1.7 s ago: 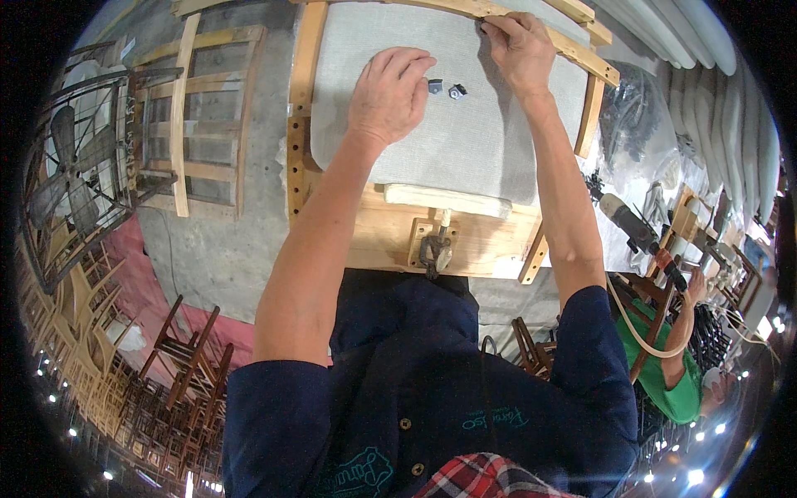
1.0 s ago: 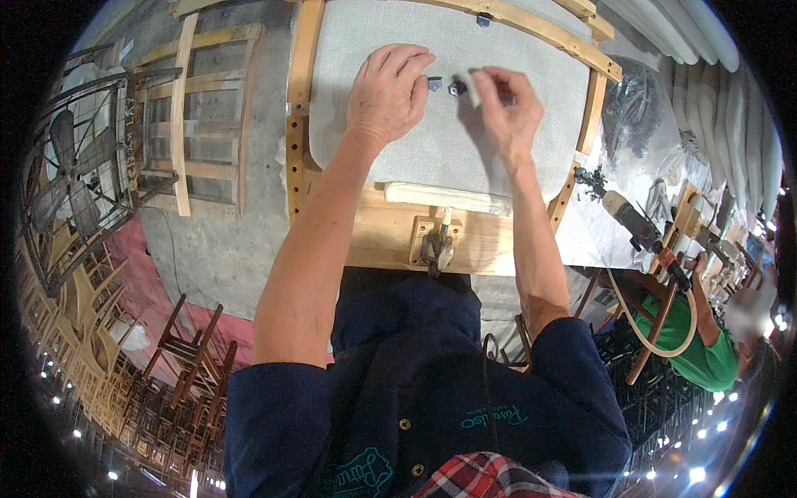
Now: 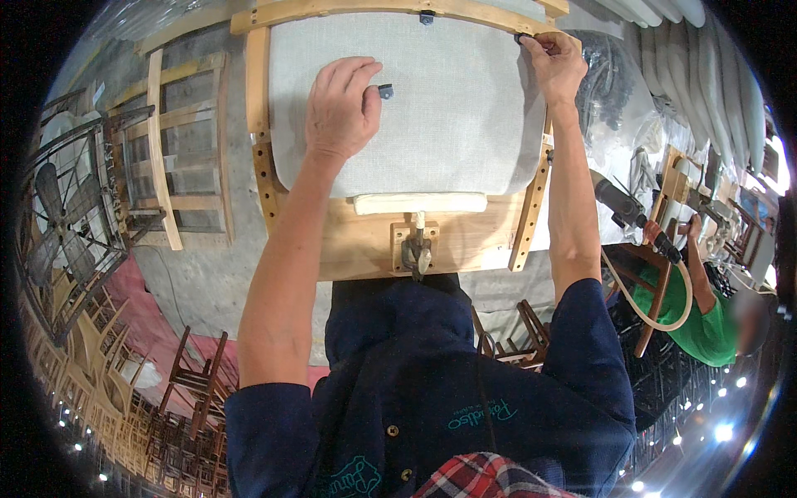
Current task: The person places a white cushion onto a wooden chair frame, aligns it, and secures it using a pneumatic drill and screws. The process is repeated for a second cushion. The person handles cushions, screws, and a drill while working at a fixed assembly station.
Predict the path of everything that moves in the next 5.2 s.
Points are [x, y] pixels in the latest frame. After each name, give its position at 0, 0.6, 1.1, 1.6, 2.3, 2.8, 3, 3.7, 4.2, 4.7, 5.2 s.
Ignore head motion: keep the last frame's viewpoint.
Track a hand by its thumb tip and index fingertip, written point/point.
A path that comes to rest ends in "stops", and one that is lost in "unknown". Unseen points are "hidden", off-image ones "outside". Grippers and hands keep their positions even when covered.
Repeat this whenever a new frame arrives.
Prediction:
small black metal bracket: [385, 91] [385, 91] [385, 91] [320, 25] [320, 16] [314, 18] stops
left hand: [369, 87]/[376, 67] [367, 86]/[375, 65] [370, 86]/[374, 62] [369, 89]/[364, 76] [377, 88]/[369, 74] [364, 88]/[359, 70] [357, 83]/[356, 63] [350, 82]/[346, 67] [353, 81]/[349, 66] [354, 82]/[351, 67] [356, 84]/[355, 70]
right hand: [525, 38]/[539, 36] [524, 38]/[534, 37] [410, 85]/[409, 70] [329, 21]/[330, 14] [327, 14]/[333, 5] [529, 186]/[539, 182] [575, 201]/[581, 199] [554, 163]/[558, 161] [551, 178]/[557, 175] [570, 177]/[571, 179] [548, 186]/[548, 185]

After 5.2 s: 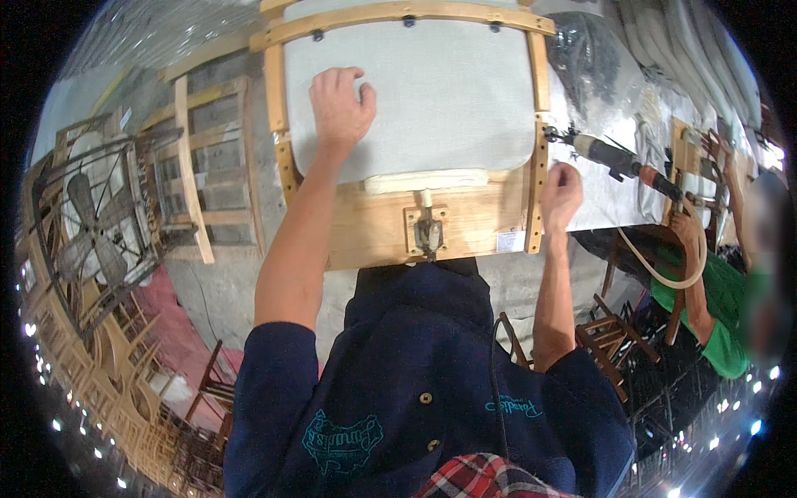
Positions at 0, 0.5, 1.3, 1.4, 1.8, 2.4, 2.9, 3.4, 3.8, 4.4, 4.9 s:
pneumatic drill with hose: [611, 156] [611, 156] [628, 152] [641, 160] [620, 259] [533, 383] [487, 396] [488, 399] [508, 373] [522, 19] outside
small black screw: hidden [422, 92] [419, 95] [403, 99] [419, 134] [373, 195] [353, 175] [391, 169] [420, 138] [408, 35] [394, 17]
left hand: [363, 86]/[360, 73] [379, 90]/[373, 75] [415, 98]/[411, 91] [406, 105]/[404, 98] [403, 133]/[409, 126] [364, 207]/[372, 192] [337, 185]/[345, 176] [372, 170]/[378, 162] [399, 139]/[409, 123] [396, 31]/[386, 13] [409, 21]/[402, 3]
right hand: [554, 165]/[556, 165] [488, 124]/[492, 113] [604, 125]/[616, 119] [621, 127]/[632, 123] [636, 207]/[645, 181] [550, 248]/[576, 245] [511, 251]/[530, 245] [514, 263]/[543, 255] [555, 223]/[569, 213] outside outside

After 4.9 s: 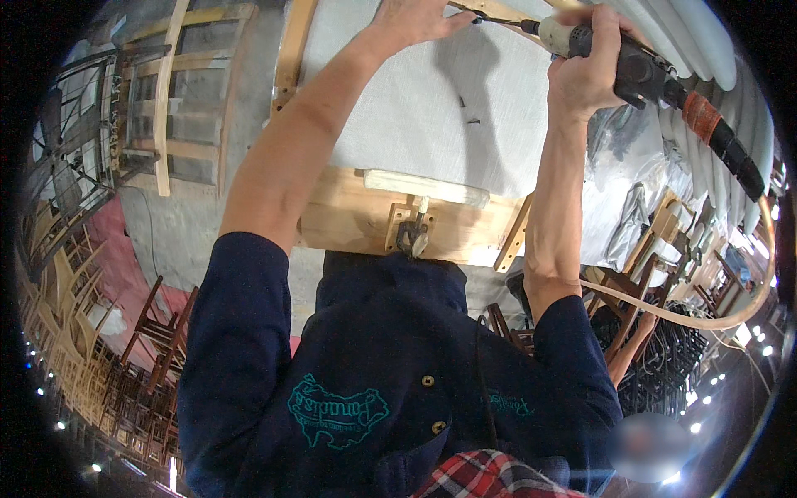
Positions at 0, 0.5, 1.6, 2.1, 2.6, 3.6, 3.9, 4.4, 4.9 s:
pneumatic drill with hose: [619, 60] [616, 45] [609, 41] [609, 36] [610, 36] [594, 19] [588, 16] [582, 13] [582, 12]
right hand: [614, 14]/[605, 16] outside outside outside outside outside outside outside outside

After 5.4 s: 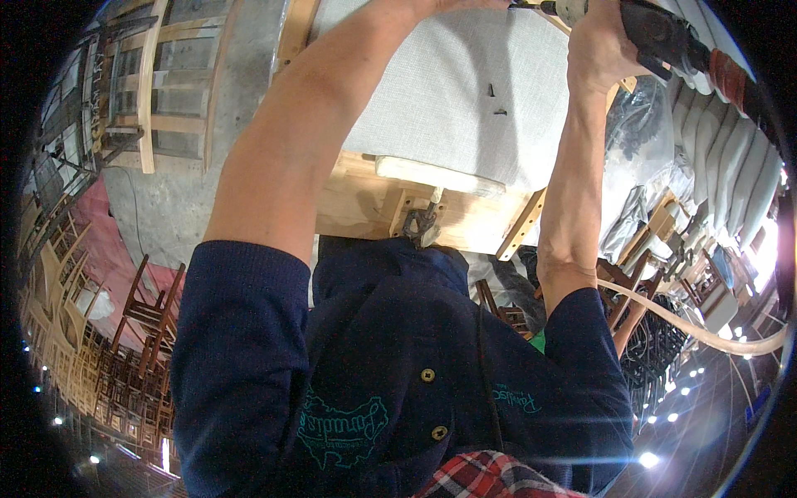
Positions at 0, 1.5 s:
pneumatic drill with hose: [644, 31] [651, 258]
small black screw: [491, 91] [542, 111]
left hand: outside [530, 106]/[544, 107]
right hand: outside [660, 244]/[674, 245]

